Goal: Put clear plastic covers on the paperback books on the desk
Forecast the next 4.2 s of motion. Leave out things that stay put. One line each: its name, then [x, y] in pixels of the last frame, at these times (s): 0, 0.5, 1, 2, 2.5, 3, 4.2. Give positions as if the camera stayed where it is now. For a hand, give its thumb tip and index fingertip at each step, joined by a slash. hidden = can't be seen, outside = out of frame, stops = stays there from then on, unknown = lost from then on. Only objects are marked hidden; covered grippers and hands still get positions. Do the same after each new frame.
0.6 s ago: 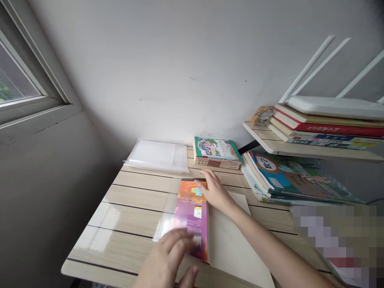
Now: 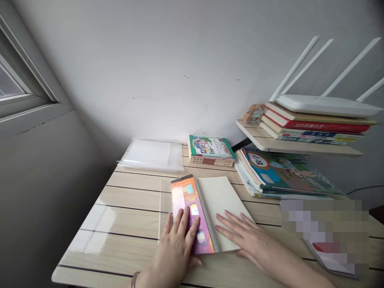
clear plastic book cover: [176, 212] [177, 213] [181, 218] [180, 217] stops
left hand: [197, 259]/[199, 217] [203, 235]/[192, 206] [178, 176]/[174, 177] [168, 171]/[165, 170] [175, 231]/[176, 225] [194, 253]/[177, 221] [198, 247]/[190, 227]
right hand: [236, 248]/[213, 230] [194, 210]/[187, 193] [188, 177]/[184, 176] [186, 177]/[187, 177] [197, 190]/[193, 187] [223, 246]/[206, 237] [221, 250]/[205, 237]

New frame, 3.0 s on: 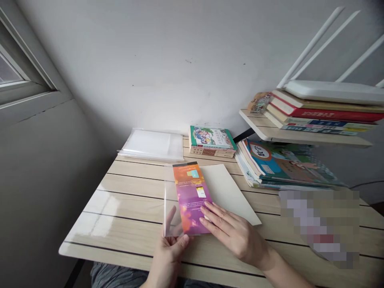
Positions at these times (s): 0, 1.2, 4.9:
left hand: [189, 234]/[175, 206] [194, 229]/[187, 212] unknown
right hand: [218, 229]/[201, 220] [215, 232]/[201, 221] [188, 166]/[193, 165]

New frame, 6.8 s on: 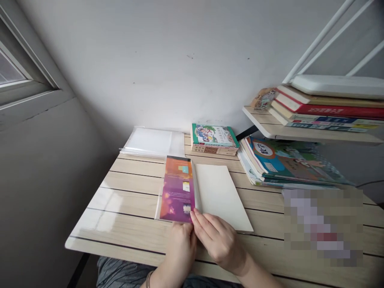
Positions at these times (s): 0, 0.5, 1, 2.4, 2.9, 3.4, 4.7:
orange and purple paperback book: [201, 194] [201, 194] [200, 195] [221, 195] [219, 194] [223, 196] [212, 206]
clear plastic book cover: [175, 190] [177, 189] [176, 190] [221, 195] [219, 194] [223, 196] [212, 206]
left hand: [192, 227]/[199, 238] [190, 226]/[193, 226] [191, 223]/[189, 233] [212, 194]/[214, 181] unknown
right hand: [201, 229]/[189, 216] [202, 229]/[194, 219] [201, 228]/[192, 216] [230, 171]/[227, 161] [224, 158]/[223, 164] [231, 162]/[228, 171] [229, 204]/[225, 195]

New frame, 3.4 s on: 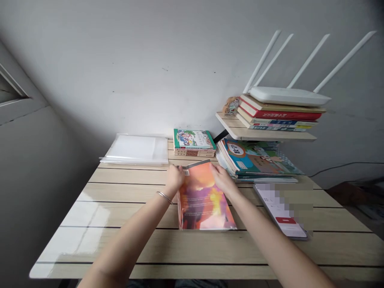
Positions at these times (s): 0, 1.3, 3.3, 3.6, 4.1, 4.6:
orange and purple paperback book: [204, 198] [193, 209] [172, 210] stops
clear plastic book cover: [204, 198] [193, 209] [149, 210] stops
left hand: [182, 166]/[179, 166] [208, 196]/[195, 175] [171, 270]/[165, 248] [173, 270]/[167, 248] [173, 273]/[166, 253] [177, 275]/[164, 250]
right hand: [209, 165]/[207, 173] [208, 204]/[206, 196] unknown

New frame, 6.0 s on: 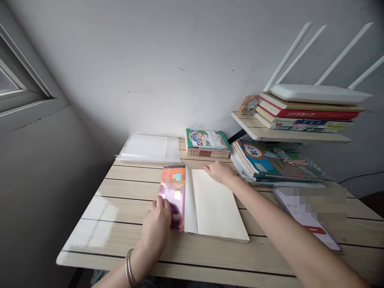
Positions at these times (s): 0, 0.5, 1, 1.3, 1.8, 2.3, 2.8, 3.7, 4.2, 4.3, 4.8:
clear plastic book cover: [172, 196] [169, 200] [171, 202] stops
left hand: [157, 213]/[163, 208] [148, 204]/[152, 211] [158, 204]/[166, 196] [154, 210]/[163, 202] [154, 206]/[155, 190] [156, 221]/[160, 207] [157, 223]/[162, 210] [159, 226]/[162, 215] [156, 230]/[161, 217] [154, 232]/[161, 217] [154, 227]/[160, 219]
right hand: [204, 165]/[209, 171] [168, 208]/[170, 189] [167, 209]/[165, 190] [166, 208]/[166, 187] [162, 204]/[162, 185] [163, 172]/[165, 180] [162, 173]/[165, 176] stops

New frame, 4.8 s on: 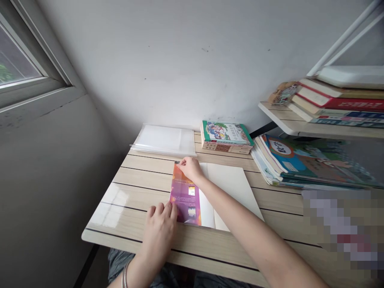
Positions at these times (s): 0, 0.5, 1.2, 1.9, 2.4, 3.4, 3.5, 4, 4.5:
orange and purple paperback book: [213, 197] [213, 197] [213, 196] [213, 196] [212, 197] [212, 197] [212, 197] [233, 197] [243, 197]
clear plastic book cover: [184, 195] [185, 195] [185, 195] [185, 196] [184, 196] [184, 195] [185, 196] [214, 191] [243, 197]
left hand: [168, 216]/[175, 209] [170, 200]/[176, 196] [169, 205]/[178, 191] [171, 206]/[176, 191] [179, 232]/[175, 212] [181, 232]/[177, 214] [173, 218]/[175, 209] [186, 183]/[207, 181] [235, 210]/[241, 194]
right hand: [178, 165]/[180, 167] [178, 165]/[180, 166] [177, 165]/[180, 164] [171, 160]/[179, 160] [172, 160]/[178, 161] [175, 158]/[182, 164] [178, 156]/[183, 165] [263, 195]/[245, 196] [266, 201]/[256, 194]

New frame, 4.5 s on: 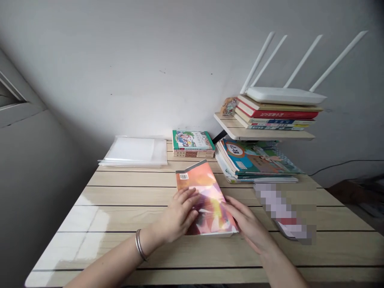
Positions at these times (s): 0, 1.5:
orange and purple paperback book: [204, 200] [214, 203]
clear plastic book cover: [204, 200] [214, 203]
left hand: [197, 214]/[202, 198] [187, 188]/[185, 187]
right hand: [221, 201]/[216, 196] [237, 216]/[232, 194]

